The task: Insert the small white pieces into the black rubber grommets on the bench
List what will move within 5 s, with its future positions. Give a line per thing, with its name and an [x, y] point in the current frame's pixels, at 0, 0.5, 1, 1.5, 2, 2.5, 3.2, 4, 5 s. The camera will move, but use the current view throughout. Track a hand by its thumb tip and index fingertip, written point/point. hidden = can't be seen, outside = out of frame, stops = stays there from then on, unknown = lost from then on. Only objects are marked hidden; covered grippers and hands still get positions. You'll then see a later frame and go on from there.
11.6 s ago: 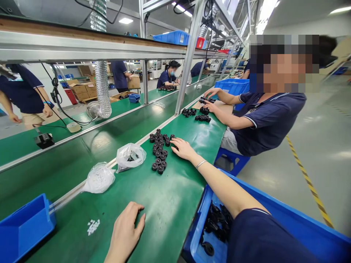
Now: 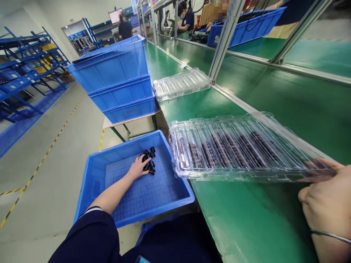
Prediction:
clear plastic clamshell tray: hidden hidden [235, 149] [233, 150] [239, 150] [236, 150] [232, 149] [239, 180] [239, 180]
large blue plastic bin: [133, 179] [133, 179] [133, 179] [133, 179] [133, 179] [133, 179] [133, 179] [132, 181] [84, 175]
handful of black cylindrical parts: [148, 163] [151, 161] [211, 139] [214, 146] stops
small handful of black cylindrical parts: [152, 152] [152, 152] [152, 152] [152, 152] [157, 156] [159, 152] [200, 136] [193, 144] [193, 144]
left hand: [148, 171]/[150, 159] [153, 163]/[153, 158] [212, 152]/[227, 141] [154, 144]/[152, 136] [163, 165]/[159, 148] [163, 155]/[162, 151] [207, 142]/[208, 131] [86, 206]/[89, 187] unknown

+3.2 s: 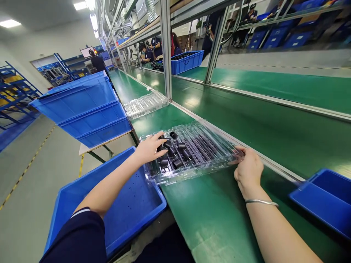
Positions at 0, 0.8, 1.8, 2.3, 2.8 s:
clear plastic clamshell tray: [189, 152] [178, 175] stops
large blue plastic bin: [107, 208] [114, 206] [45, 211] hidden [201, 115]
small handful of black cylindrical parts: [163, 146] [159, 154] [159, 154] hidden hidden
left hand: [166, 150]/[167, 141] [55, 254]/[60, 228] unknown
right hand: [247, 148]/[237, 148] [149, 201]/[142, 194] unknown

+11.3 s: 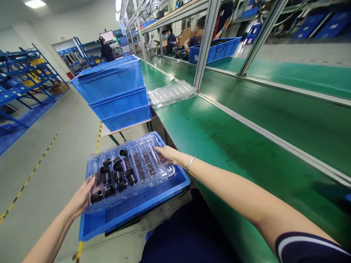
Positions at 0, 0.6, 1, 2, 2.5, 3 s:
clear plastic clamshell tray: [130, 172] [136, 174] [139, 170] [142, 166] stops
large blue plastic bin: [134, 191] [134, 191] [134, 191] [134, 191] [136, 181] [137, 174]
handful of black cylindrical parts: [121, 174] [130, 175] [134, 169] [136, 166] stops
small handful of black cylindrical parts: [104, 181] [119, 182] [123, 175] [126, 171] stops
left hand: [97, 178]/[99, 173] [110, 175]/[117, 180] [118, 171]/[115, 170] [90, 169]/[87, 162] unknown
right hand: [155, 147]/[156, 155] [156, 156]/[159, 156] [156, 151]/[160, 145] [177, 162]/[174, 152] [180, 164]/[174, 151] [177, 159]/[170, 151]

